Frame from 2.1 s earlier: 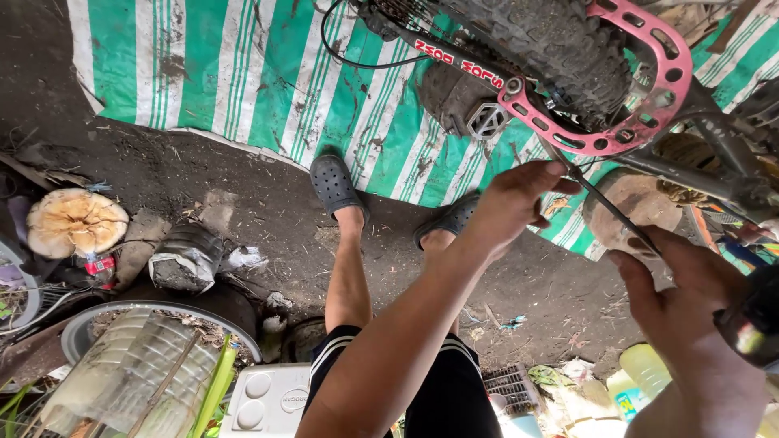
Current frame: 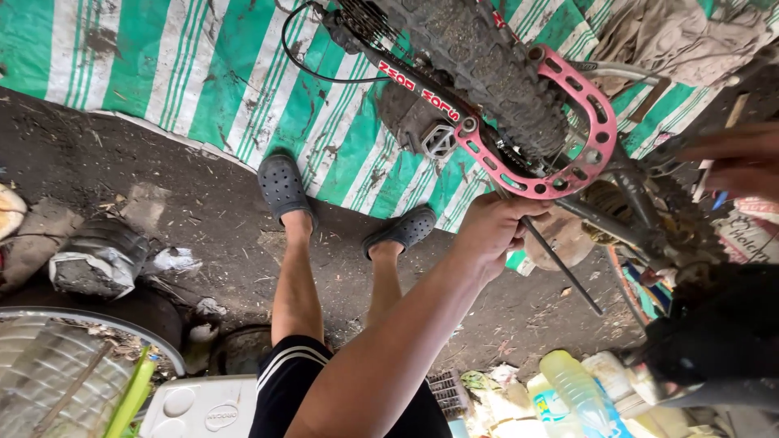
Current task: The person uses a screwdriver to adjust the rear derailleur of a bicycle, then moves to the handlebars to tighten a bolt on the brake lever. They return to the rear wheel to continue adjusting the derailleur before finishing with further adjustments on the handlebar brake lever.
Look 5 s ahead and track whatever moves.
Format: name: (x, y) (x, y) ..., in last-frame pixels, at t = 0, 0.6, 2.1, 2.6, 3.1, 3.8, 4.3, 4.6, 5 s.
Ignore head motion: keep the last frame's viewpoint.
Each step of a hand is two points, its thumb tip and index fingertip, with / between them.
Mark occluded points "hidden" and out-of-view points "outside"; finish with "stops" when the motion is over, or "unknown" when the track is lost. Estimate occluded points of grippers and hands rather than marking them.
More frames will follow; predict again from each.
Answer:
left hand: (535, 203)/(544, 204) (545, 209)/(551, 204) (507, 196)/(514, 236) (260, 299)/(270, 277) (267, 419)/(292, 393) (480, 365)/(440, 363) outside outside outside
right hand: (708, 176)/(680, 153) (603, 191)/(593, 195) (739, 200)/(704, 184) unknown

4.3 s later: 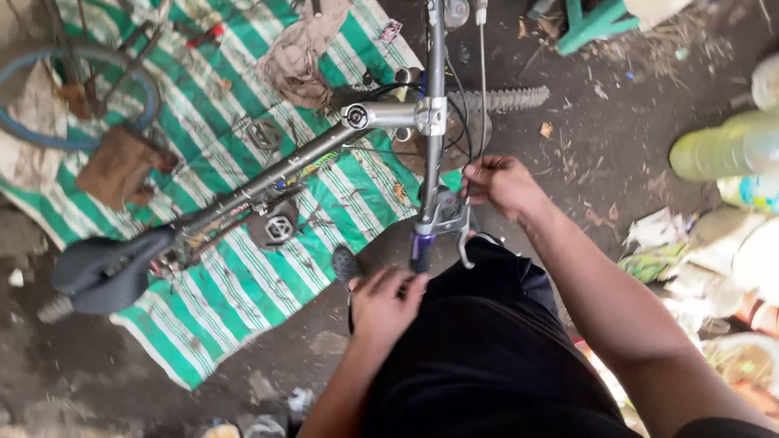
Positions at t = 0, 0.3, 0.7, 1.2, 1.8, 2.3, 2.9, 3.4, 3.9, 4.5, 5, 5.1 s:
small silver barrel adjuster: hidden hidden hidden hidden hidden (501, 218) (497, 191) (493, 191) (481, 186) stops
left hand: (429, 278)/(415, 280) (482, 239)/(450, 238) (461, 235)/(450, 245) (471, 245)/(448, 239) (467, 244)/(452, 256) (519, 205)/(499, 202) (514, 184)/(488, 188) (498, 194)/(482, 199) (492, 207)/(483, 212) (493, 215)/(489, 218) (491, 221)/(491, 225) (491, 221)/(490, 225)
right hand: (463, 167)/(463, 175) (457, 164)/(455, 176) (445, 142)/(446, 154) (498, 177)/(472, 172) (485, 175)/(484, 167) (513, 159)/(500, 167) (507, 178)/(496, 180) (498, 184)/(487, 185) (488, 183)/(480, 183) stops

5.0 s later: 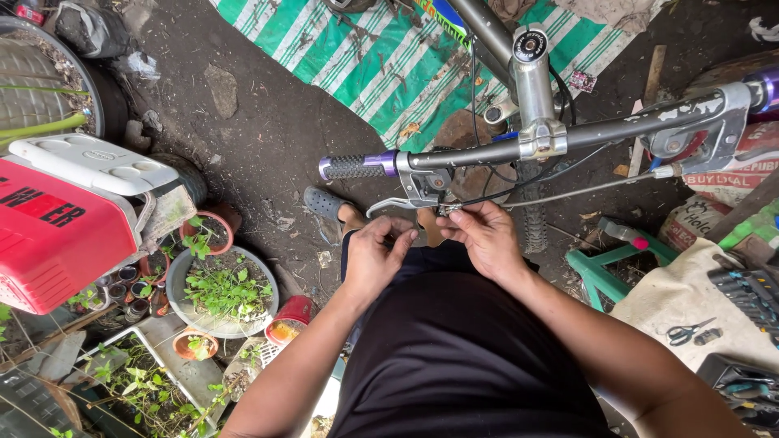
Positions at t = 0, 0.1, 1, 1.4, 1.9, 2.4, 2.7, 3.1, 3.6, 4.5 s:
small silver barrel adjuster: (449, 209) (450, 209) (454, 211) (453, 211) (402, 260) hidden hidden hidden hidden hidden
left hand: (416, 229)/(411, 231) (416, 230)/(411, 230) (405, 220)/(401, 219) (387, 218)/(385, 216) (207, 214)/(214, 225) (130, 96)/(143, 100) outside outside outside outside
right hand: (454, 213)/(455, 209) (453, 215)/(455, 210) (450, 219)/(456, 207) (453, 220)/(459, 209) (401, 240)/(390, 241) (238, 143)/(229, 133) outside outside outside outside

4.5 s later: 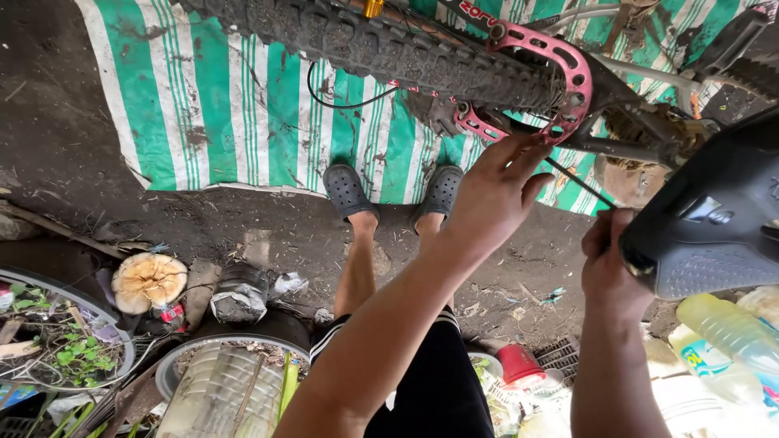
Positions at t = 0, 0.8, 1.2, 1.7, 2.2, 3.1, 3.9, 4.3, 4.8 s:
thin black rod-like cable sleeve: (582, 184) (535, 91) (538, 83) (519, 161) (510, 146) (515, 138) (524, 135) (515, 139) (515, 151)
left hand: (553, 175)/(550, 143) (543, 144)/(532, 126) (543, 143)/(529, 116) (481, 179)/(494, 175) (483, 173)/(492, 171) (510, 163)/(516, 154) (530, 187)/(524, 129) (512, 178)/(515, 158) (498, 167)/(508, 155)
right hand: (622, 210)/(597, 227) (558, 136)/(570, 114) (547, 215)/(546, 200) (530, 189)/(500, 169) (517, 173)/(504, 166) (526, 166)/(519, 159) (539, 167)/(527, 158) (527, 165)/(514, 151) (539, 157)/(518, 161)

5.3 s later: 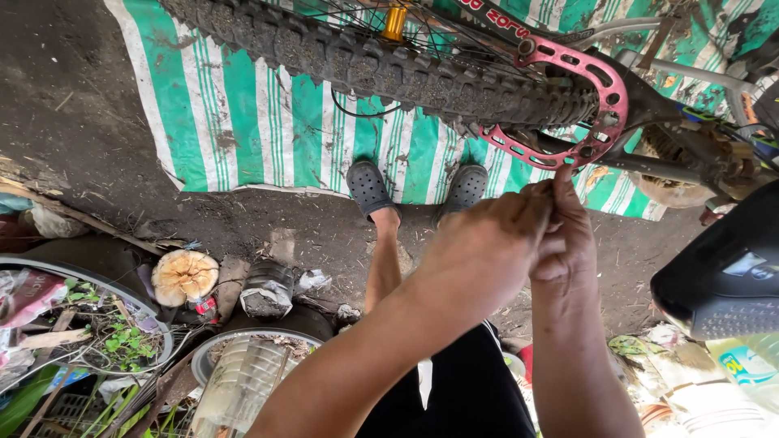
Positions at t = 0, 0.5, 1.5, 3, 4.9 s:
thin black rod-like cable sleeve: (547, 184) (547, 178) (565, 179) (557, 191) hidden
left hand: (533, 225)/(541, 203) (535, 193)/(528, 179) (549, 218)/(547, 174) (537, 177)/(521, 168) (502, 285)/(462, 251)
right hand: (565, 172)/(540, 192) (562, 171)/(548, 171) (603, 170)/(589, 165) (557, 225)/(547, 224) outside

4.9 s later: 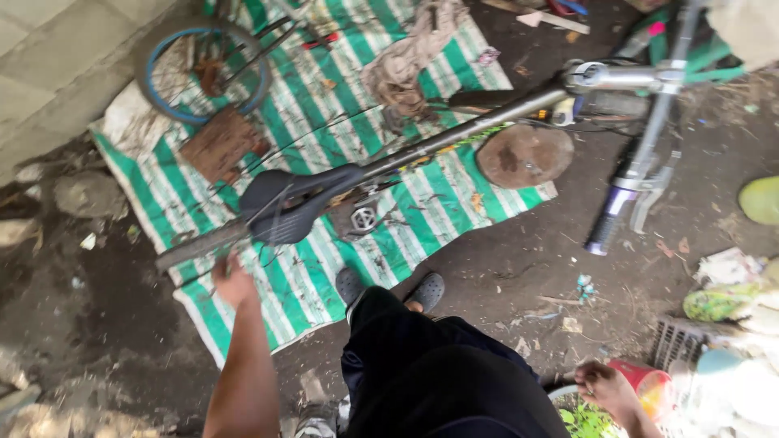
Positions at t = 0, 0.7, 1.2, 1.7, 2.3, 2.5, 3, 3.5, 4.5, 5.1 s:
small silver barrel adjuster: hidden hidden hidden hidden hidden hidden (699, 107) (682, 136) (669, 149) (664, 155)
left hand: (239, 252)/(230, 253) (456, 237)/(454, 247) (610, 193)/(600, 190) (672, 148)/(658, 152) (683, 130)/(667, 145) (681, 133)/(664, 147) (693, 174)/(682, 182) (681, 165)/(675, 170) (683, 172)/(675, 176) (677, 198)/(668, 199)
right hand: (575, 384)/(575, 380) (685, 195)/(672, 192) (661, 151)/(669, 155) (672, 139)/(670, 136) (669, 124)/(663, 123) (666, 127)/(659, 126) (708, 106)/(681, 115) (698, 138)/(669, 139) (679, 162)/(639, 152) (671, 158)/(655, 149)

